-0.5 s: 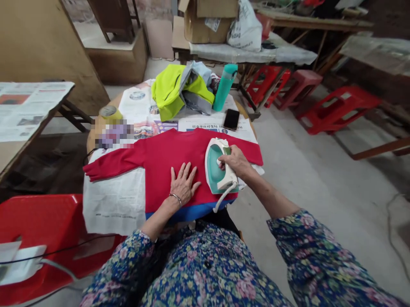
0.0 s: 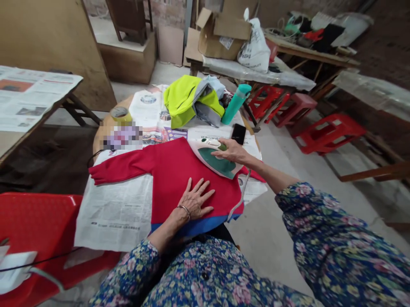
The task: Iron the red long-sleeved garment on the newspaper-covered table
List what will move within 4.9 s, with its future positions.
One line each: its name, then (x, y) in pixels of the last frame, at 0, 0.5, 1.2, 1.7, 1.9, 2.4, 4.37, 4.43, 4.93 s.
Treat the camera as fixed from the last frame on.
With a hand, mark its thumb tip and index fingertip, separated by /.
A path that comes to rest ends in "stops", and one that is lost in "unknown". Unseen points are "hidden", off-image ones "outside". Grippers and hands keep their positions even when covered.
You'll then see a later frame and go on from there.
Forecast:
green and white iron: (216, 157) (195, 145) (187, 170) (180, 211) (188, 216) (240, 200) (195, 152) (192, 159) (187, 208)
left hand: (210, 207)/(214, 190) (213, 209)/(216, 192) (171, 215)/(178, 205) (161, 216)/(147, 201) (166, 219)/(152, 195) (170, 204)/(172, 192) unknown
right hand: (210, 154)/(215, 149) (187, 142)/(192, 139) (180, 169)/(183, 163) (176, 220)/(178, 205) (183, 228)/(185, 208) (238, 193)/(243, 193) (186, 150)/(190, 144) (184, 157)/(187, 150) (188, 215)/(183, 201)

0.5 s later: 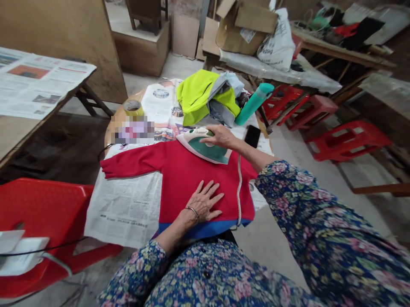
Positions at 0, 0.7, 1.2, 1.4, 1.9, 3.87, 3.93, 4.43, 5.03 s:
green and white iron: (206, 145) (197, 170) (188, 212) (196, 217) (250, 206) (206, 153) (203, 159) (195, 210) (247, 201)
left hand: (219, 212)/(223, 194) (177, 214)/(185, 205) (168, 215)/(155, 198) (174, 219)/(160, 193) (177, 202)/(179, 190) unknown
right hand: (199, 141)/(204, 138) (190, 169)/(194, 162) (184, 221)/(186, 205) (191, 229)/(193, 209) (248, 199)/(254, 200) (197, 149)/(201, 144) (195, 156)/(198, 150) (196, 217)/(191, 202) (246, 197)/(246, 183)

